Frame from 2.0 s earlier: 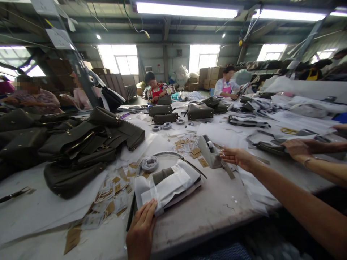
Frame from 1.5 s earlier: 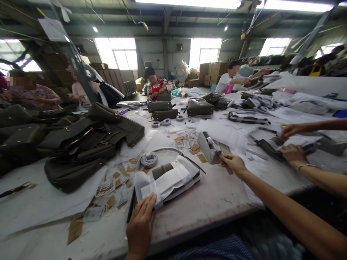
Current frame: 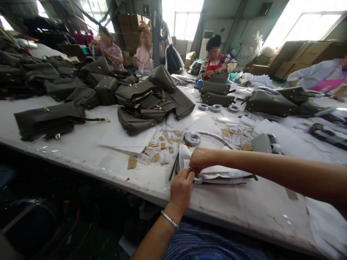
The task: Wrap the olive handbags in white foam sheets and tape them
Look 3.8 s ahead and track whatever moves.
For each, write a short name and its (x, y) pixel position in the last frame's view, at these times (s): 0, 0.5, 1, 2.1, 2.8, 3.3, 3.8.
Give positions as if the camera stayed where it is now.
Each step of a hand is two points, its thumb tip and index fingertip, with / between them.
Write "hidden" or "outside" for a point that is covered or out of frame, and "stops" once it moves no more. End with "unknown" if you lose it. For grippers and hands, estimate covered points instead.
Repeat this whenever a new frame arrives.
left hand: (192, 181)/(197, 173) (189, 181)/(196, 173) (188, 182)/(195, 173) (187, 181)/(193, 171) (190, 180)/(192, 168) (192, 185)/(196, 170) (190, 152)/(184, 148)
right hand: (196, 174)/(197, 170) (194, 165)/(194, 162) (188, 163)/(191, 160) (191, 157)/(188, 149) (197, 187)/(189, 160) (200, 186)/(195, 168) (242, 162)/(241, 157)

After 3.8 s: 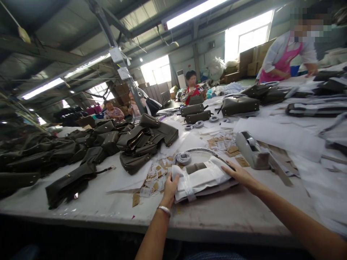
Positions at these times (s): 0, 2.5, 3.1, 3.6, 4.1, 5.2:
olive handbag with gold clasp: (197, 117) (195, 117) (196, 107) (194, 101) (207, 185) (211, 185)
right hand: (222, 165)/(225, 160) (196, 118)/(196, 112) (193, 102)/(196, 101) (191, 95)/(191, 94) (213, 198)/(201, 181) (231, 214)/(218, 196)

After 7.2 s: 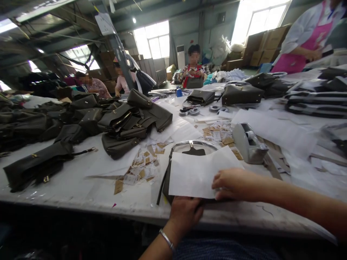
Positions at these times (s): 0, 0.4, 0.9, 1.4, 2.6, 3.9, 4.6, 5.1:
white foam sheet: hidden (203, 180) (206, 180) (207, 181) (206, 177) (199, 165) (199, 171) (202, 172)
left hand: (204, 206)/(206, 193) (204, 206)/(204, 192) (202, 213)/(207, 209) (197, 181)/(197, 168) (205, 194)/(203, 178) (195, 164)/(191, 159) (195, 167)/(187, 170) (201, 174)/(200, 168)

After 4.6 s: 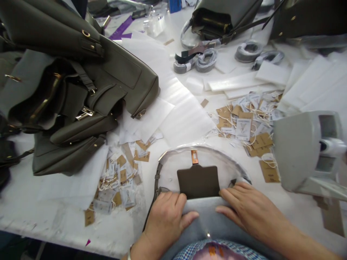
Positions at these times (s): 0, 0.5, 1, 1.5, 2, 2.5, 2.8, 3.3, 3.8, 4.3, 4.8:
olive handbag with gold clasp: (203, 218) (203, 218) (203, 218) (210, 233) (208, 232) (207, 230) (207, 229) (206, 229) (205, 227) (208, 234) (208, 228)
white foam sheet: (206, 220) (211, 226) (217, 232) (219, 246) stops
left hand: (199, 217)/(184, 208) (209, 245)/(209, 220) outside/(211, 234) outside/(212, 241) outside/(203, 247) outside outside outside outside outside outside/(214, 258)
right hand: (217, 210)/(227, 207) (214, 205)/(224, 201) (214, 205)/(221, 197) (211, 210)/(198, 196) (224, 253)/(204, 251) (220, 248)/(202, 242) (216, 257)/(205, 249) (212, 256)/(210, 255) (209, 241)/(207, 240) (213, 259)/(208, 253) (216, 258)/(210, 249)

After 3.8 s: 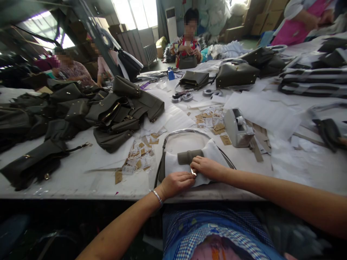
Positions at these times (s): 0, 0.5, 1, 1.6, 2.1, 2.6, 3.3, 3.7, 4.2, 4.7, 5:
left hand: (192, 184)/(197, 183) (194, 182)/(197, 181) (197, 173)/(195, 171) (197, 174)/(196, 175) (198, 175)/(198, 177) (194, 169)/(197, 169) (193, 168)/(194, 172) (196, 165)/(196, 170) (198, 164)/(199, 168) (202, 150)/(202, 152) (190, 161)/(195, 161)
right hand: (194, 169)/(193, 171) (194, 170)/(193, 172) (196, 169)/(194, 171) (200, 171)/(195, 173) (201, 171)/(196, 173) (202, 171)/(196, 171) (204, 170)/(197, 172) (205, 174)/(199, 176) (204, 177)/(200, 177) (206, 177)/(201, 177) (206, 172)/(201, 171)

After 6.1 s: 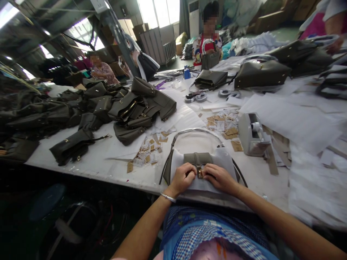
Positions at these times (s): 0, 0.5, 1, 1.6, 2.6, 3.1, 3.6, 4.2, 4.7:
left hand: (194, 172)/(197, 176) (204, 180)/(204, 173) (200, 174)/(203, 173) (162, 196)/(167, 190) (135, 217)/(136, 216) (129, 223)/(134, 223) (136, 218)/(137, 216) (192, 183)/(200, 173) (193, 182)/(202, 173)
right hand: (204, 176)/(204, 178) (207, 176)/(206, 180) (208, 171)/(201, 165) (205, 172)/(196, 167) (204, 175)/(196, 165) unknown

